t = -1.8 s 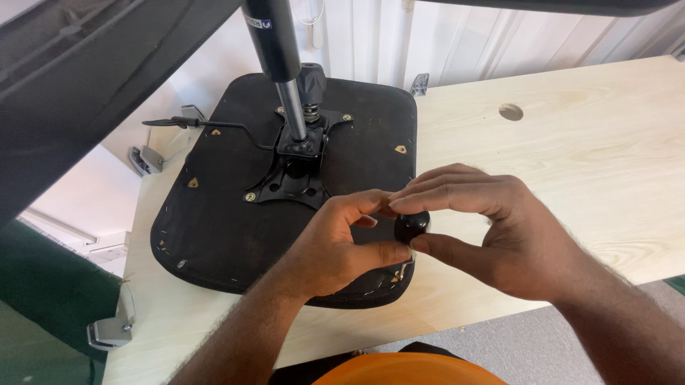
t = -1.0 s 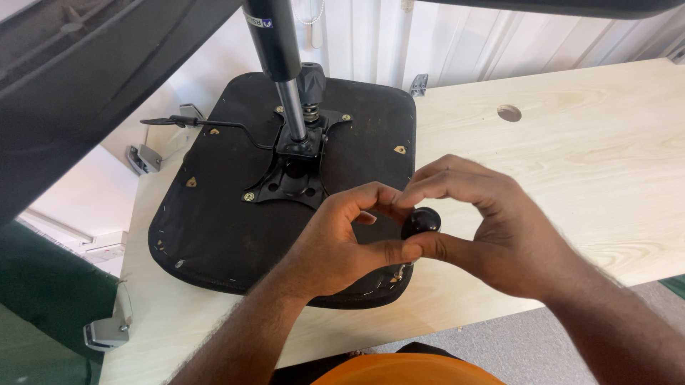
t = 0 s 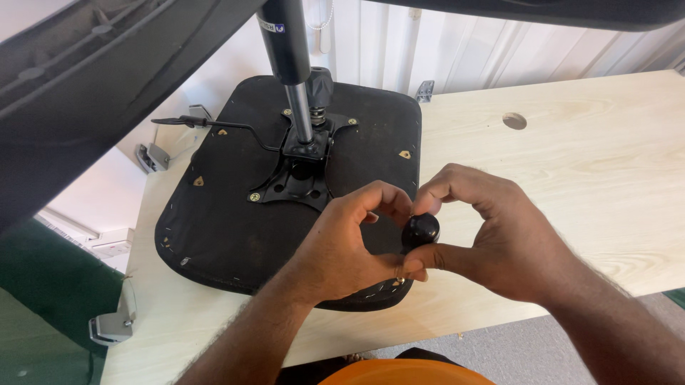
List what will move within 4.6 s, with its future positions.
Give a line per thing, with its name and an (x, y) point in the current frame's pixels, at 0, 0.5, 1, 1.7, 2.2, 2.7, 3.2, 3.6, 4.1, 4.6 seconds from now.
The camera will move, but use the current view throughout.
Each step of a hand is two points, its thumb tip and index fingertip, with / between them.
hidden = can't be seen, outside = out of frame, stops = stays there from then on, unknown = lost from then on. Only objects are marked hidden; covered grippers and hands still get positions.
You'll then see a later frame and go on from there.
black-handled screwdriver: (421, 231) (417, 225) (421, 228) (415, 226) (415, 227) (416, 227) (411, 221) (407, 214) (409, 209) (411, 207)
left hand: (425, 279)/(410, 224) (416, 258)/(421, 219) (431, 278)/(421, 209) (419, 261)/(422, 227) (420, 259)/(416, 220) (414, 263)/(416, 217) (413, 257)/(414, 217) (406, 255)/(410, 200) (421, 244)/(409, 197) (419, 237)/(415, 204)
right hand: (413, 264)/(422, 226) (424, 250)/(398, 204) (415, 259)/(414, 215) (420, 250)/(406, 210) (414, 259)/(403, 208) (413, 260)/(404, 214) (415, 248)/(393, 194) (407, 240)/(388, 203) (395, 238)/(395, 203) (404, 231)/(385, 187)

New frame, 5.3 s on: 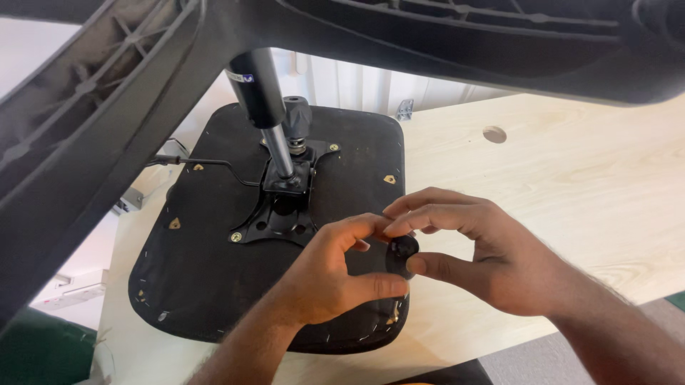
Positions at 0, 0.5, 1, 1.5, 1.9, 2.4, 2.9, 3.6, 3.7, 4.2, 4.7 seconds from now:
black-handled screwdriver: (401, 253) (400, 259) (407, 254) (415, 260) (412, 263) (408, 263) (409, 264) (415, 257) stops
left hand: (404, 291)/(407, 241) (412, 303)/(402, 248) (403, 287)/(413, 248) (406, 293)/(412, 239) (413, 298)/(418, 250) (398, 296)/(418, 253) (416, 306)/(416, 251) (404, 298)/(420, 251) (409, 303)/(422, 251) (413, 299)/(418, 254) (410, 302)/(424, 249)
right hand: (408, 269)/(382, 241) (400, 279)/(389, 251) (417, 280)/(386, 242) (409, 292)/(408, 252) (410, 306)/(406, 253) (416, 291)/(392, 250) (409, 299)/(405, 253) (413, 290)/(399, 248) (410, 294)/(406, 254) (418, 291)/(396, 237) (420, 292)/(409, 251)

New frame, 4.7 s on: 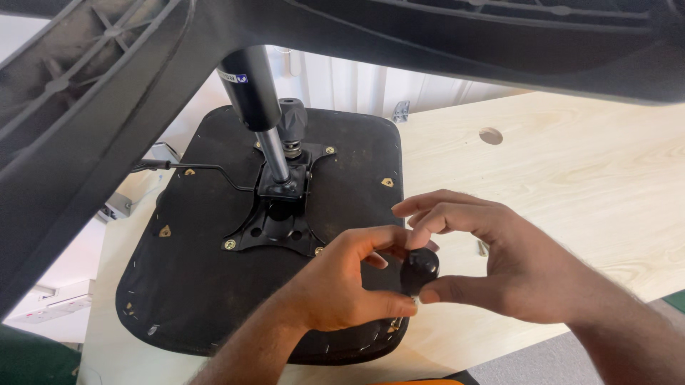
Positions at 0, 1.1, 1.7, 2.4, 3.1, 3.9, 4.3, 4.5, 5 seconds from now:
black-handled screwdriver: (420, 268) (421, 273) (420, 272) (410, 267) (406, 263) (407, 266) (408, 268) (408, 270) (403, 267)
left hand: (415, 313)/(426, 256) (422, 321)/(421, 256) (414, 308)/(422, 258) (414, 307)/(407, 261) (398, 301)/(409, 236) (402, 293)/(412, 255) (403, 310)/(408, 249) (411, 309)/(405, 250) (398, 297)/(410, 264)
right hand: (424, 302)/(412, 261) (418, 311)/(418, 265) (431, 301)/(400, 252) (410, 301)/(413, 257) (415, 288)/(396, 247) (419, 282)/(381, 245) (409, 296)/(393, 256) (403, 310)/(404, 262) (415, 297)/(381, 244)

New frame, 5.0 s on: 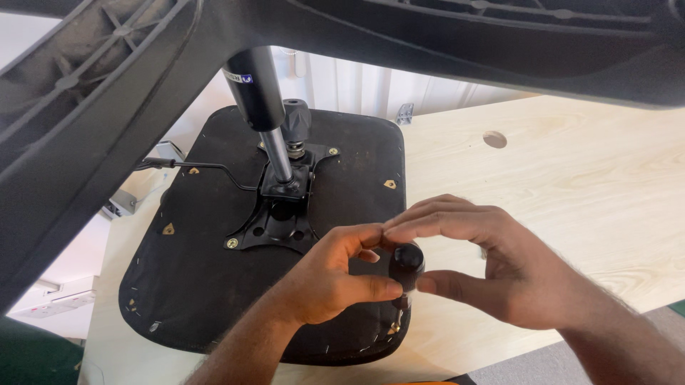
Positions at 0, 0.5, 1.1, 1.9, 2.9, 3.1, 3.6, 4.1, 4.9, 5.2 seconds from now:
left hand: (400, 293)/(413, 261) (406, 309)/(412, 250) (402, 296)/(414, 265) (410, 309)/(413, 250) (405, 311)/(415, 256) (411, 308)/(409, 256) (397, 293)/(414, 257) (407, 312)/(413, 261) (395, 300)/(412, 255) (409, 312)/(415, 255)
right hand: (417, 293)/(385, 240) (413, 296)/(405, 255) (415, 296)/(387, 236) (402, 301)/(405, 259) (407, 302)/(406, 258) (408, 302)/(412, 258) (413, 295)/(386, 253) (404, 303)/(408, 261) (409, 297)/(393, 255) (406, 296)/(394, 254)

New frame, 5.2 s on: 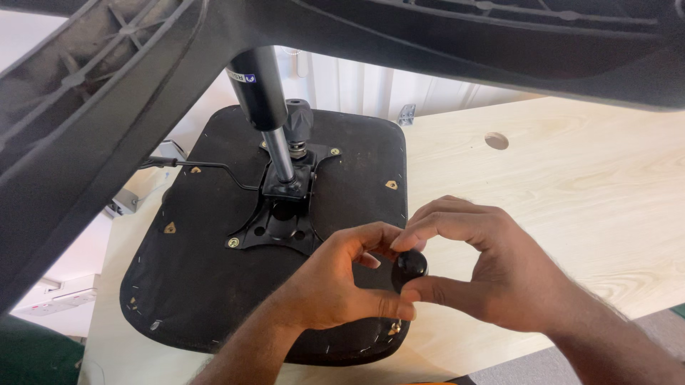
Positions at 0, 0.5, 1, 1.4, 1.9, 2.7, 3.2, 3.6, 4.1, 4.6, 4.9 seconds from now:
black-handled screwdriver: (409, 268) (408, 268) (409, 270) (412, 271) (411, 270) (414, 274) (411, 274) (424, 289) (428, 280) (421, 277) (420, 275)
left hand: (412, 314)/(417, 257) (404, 300)/(412, 266) (406, 308)/(419, 254) (417, 314)/(414, 257) (403, 300)/(419, 263) (414, 313)/(413, 267) (403, 301)/(419, 266) (375, 288)/(407, 236) (428, 319)/(428, 268) (415, 307)/(425, 239) (424, 319)/(421, 247)
right hand: (409, 298)/(397, 255) (414, 297)/(392, 244) (409, 297)/(397, 259) (403, 309)/(411, 260) (420, 296)/(390, 244) (408, 312)/(419, 262) (421, 296)/(397, 263) (427, 326)/(428, 288) (429, 322)/(422, 262) (429, 304)/(406, 262) (420, 308)/(418, 263)

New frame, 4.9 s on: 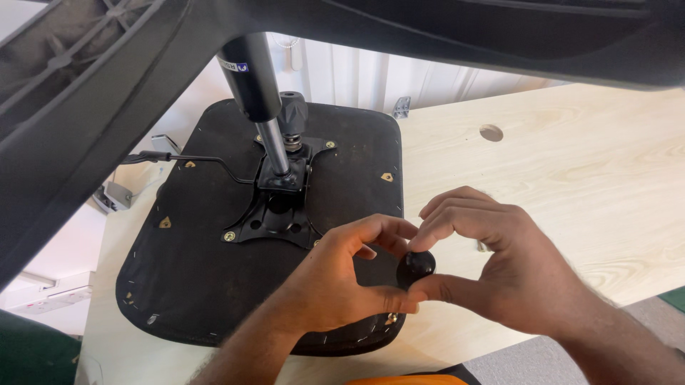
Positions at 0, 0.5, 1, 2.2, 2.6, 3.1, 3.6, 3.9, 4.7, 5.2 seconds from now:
left hand: (419, 313)/(416, 240) (412, 300)/(415, 253) (415, 310)/(418, 244) (419, 312)/(420, 247) (418, 300)/(415, 255) (408, 300)/(421, 260) (422, 314)/(419, 251) (414, 303)/(419, 233) (419, 312)/(419, 231) (420, 305)/(421, 261)
right hand: (415, 302)/(413, 257) (419, 295)/(407, 230) (416, 297)/(410, 256) (415, 299)/(411, 257) (410, 307)/(415, 245) (420, 297)/(401, 264) (413, 298)/(422, 265) (422, 304)/(400, 248) (423, 296)/(404, 260) (423, 307)/(412, 256)

